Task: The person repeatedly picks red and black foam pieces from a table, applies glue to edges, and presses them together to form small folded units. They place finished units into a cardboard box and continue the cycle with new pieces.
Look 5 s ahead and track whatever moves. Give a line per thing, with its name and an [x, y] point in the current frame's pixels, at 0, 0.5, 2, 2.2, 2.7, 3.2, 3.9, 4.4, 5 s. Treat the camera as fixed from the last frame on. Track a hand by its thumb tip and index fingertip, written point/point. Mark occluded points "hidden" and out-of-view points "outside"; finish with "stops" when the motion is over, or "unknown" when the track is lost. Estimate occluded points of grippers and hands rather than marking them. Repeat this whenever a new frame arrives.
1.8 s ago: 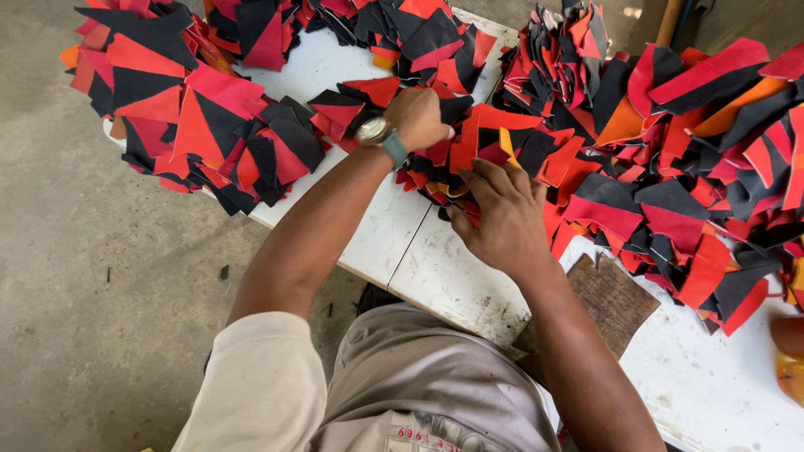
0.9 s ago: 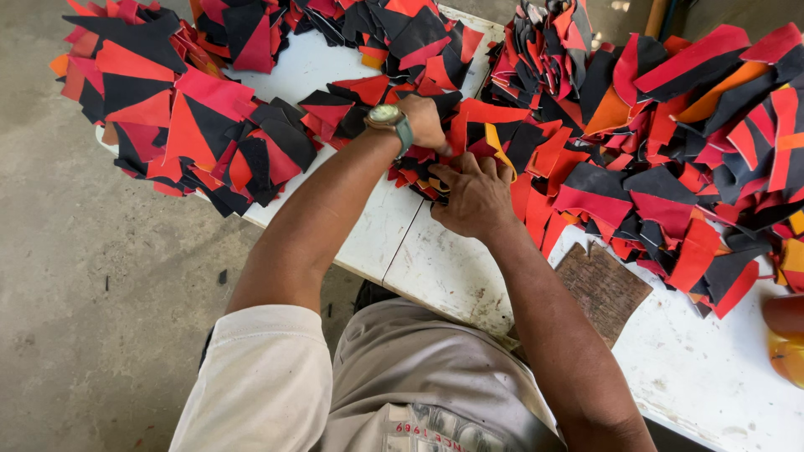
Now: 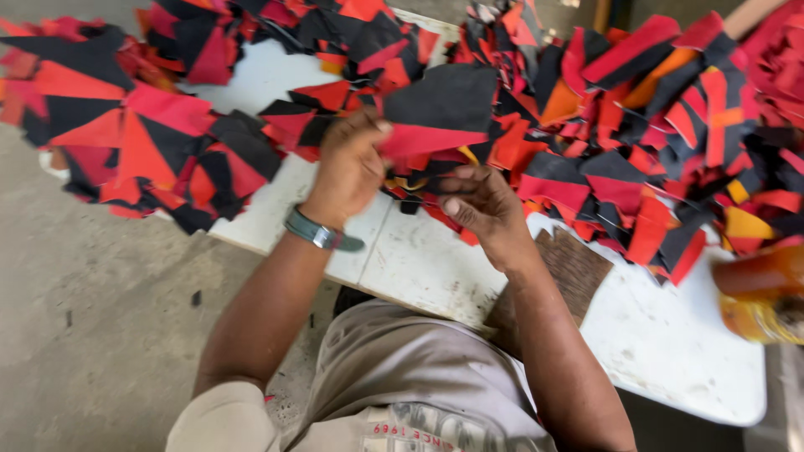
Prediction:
black foam piece with a red stripe: [437, 113] [571, 261] [511, 320] [511, 318] [513, 320] [509, 320] [503, 325] [503, 324] [502, 316]
small tapered red foam piece: hidden hidden [568, 262] [564, 263] [574, 263] [565, 266] [540, 273] stops
left hand: [381, 131]/[382, 128] [541, 226]/[538, 230] [531, 309]/[538, 299] [532, 307]/[546, 279] [534, 312]/[549, 269] [530, 302]/[537, 286] [524, 308]/[526, 304] [526, 307]/[528, 302] [529, 300]/[532, 298]
right hand: [448, 198]/[453, 173] [586, 265]/[578, 238] [582, 286]/[581, 276] [572, 285]/[576, 282] [572, 288]/[579, 290] [577, 290]/[576, 280] [560, 294]/[558, 289] stops

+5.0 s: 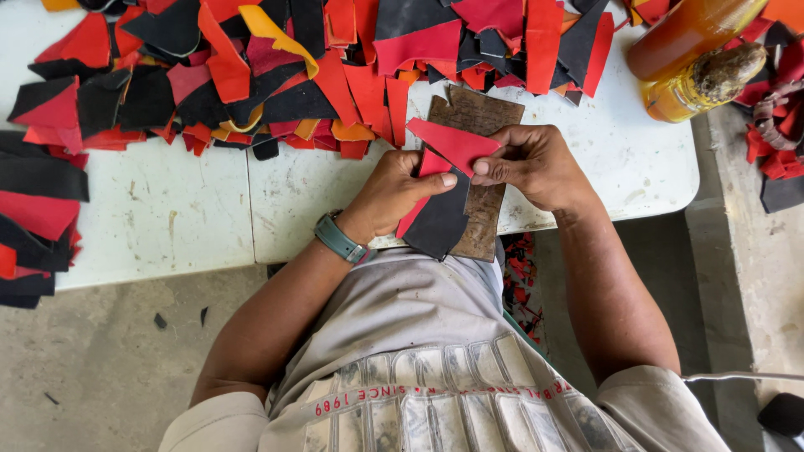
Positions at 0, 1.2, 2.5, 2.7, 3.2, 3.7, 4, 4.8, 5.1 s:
black foam piece with a red stripe: [435, 210] [428, 189] [428, 186] [428, 190] [427, 198] [426, 198] [424, 198] [426, 205] [430, 199]
small tapered red foam piece: [455, 146] [490, 147] [488, 161] [491, 162] [491, 167] [488, 168] [485, 169] [480, 177] [482, 150]
left hand: [453, 182]/[457, 176] [458, 162]/[443, 150] [463, 153]/[457, 145] [464, 151]/[459, 146] [466, 159]/[457, 157] [462, 152]/[455, 156] [461, 152]/[453, 156] [455, 159]/[449, 157] [461, 159]/[456, 141]
right hand: [480, 165]/[480, 157] [485, 162]/[488, 150] [485, 149]/[490, 135] [489, 150]/[496, 134] [483, 153]/[489, 141] [482, 157]/[488, 144] [481, 157]/[485, 145] [467, 160]/[475, 153] [486, 169]/[482, 154]

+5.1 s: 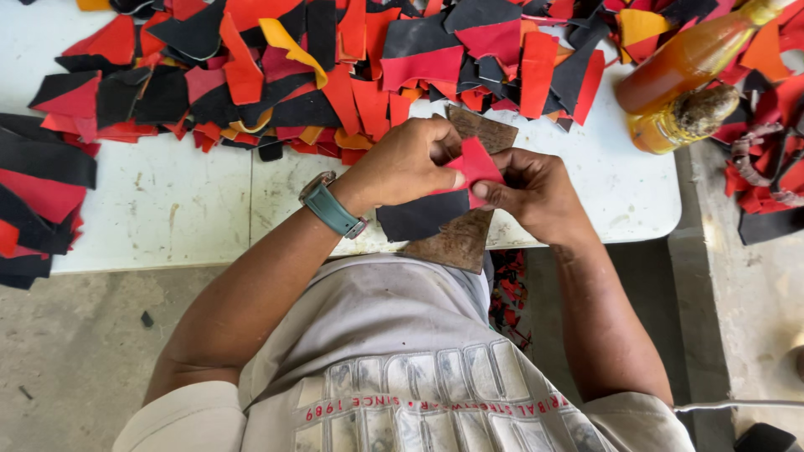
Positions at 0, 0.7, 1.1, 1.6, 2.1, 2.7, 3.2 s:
black foam piece with a red stripe: [425, 211] [448, 194] [452, 198] [447, 199] [461, 206] [475, 162] [45, 154]
small tapered red foam piece: [477, 167] [503, 200] [502, 200] [501, 201] [502, 196] [506, 93] outside
left hand: [457, 175]/[453, 157] [421, 182]/[412, 135] [419, 192]/[409, 142] [411, 185]/[401, 143] [487, 185]/[481, 171] [486, 120]/[478, 105] outside
right hand: [480, 185]/[477, 171] [512, 205]/[512, 198] [510, 207]/[524, 201] [541, 192]/[534, 192] [506, 188]/[514, 183] [514, 100]/[518, 114] [485, 161]/[498, 130]

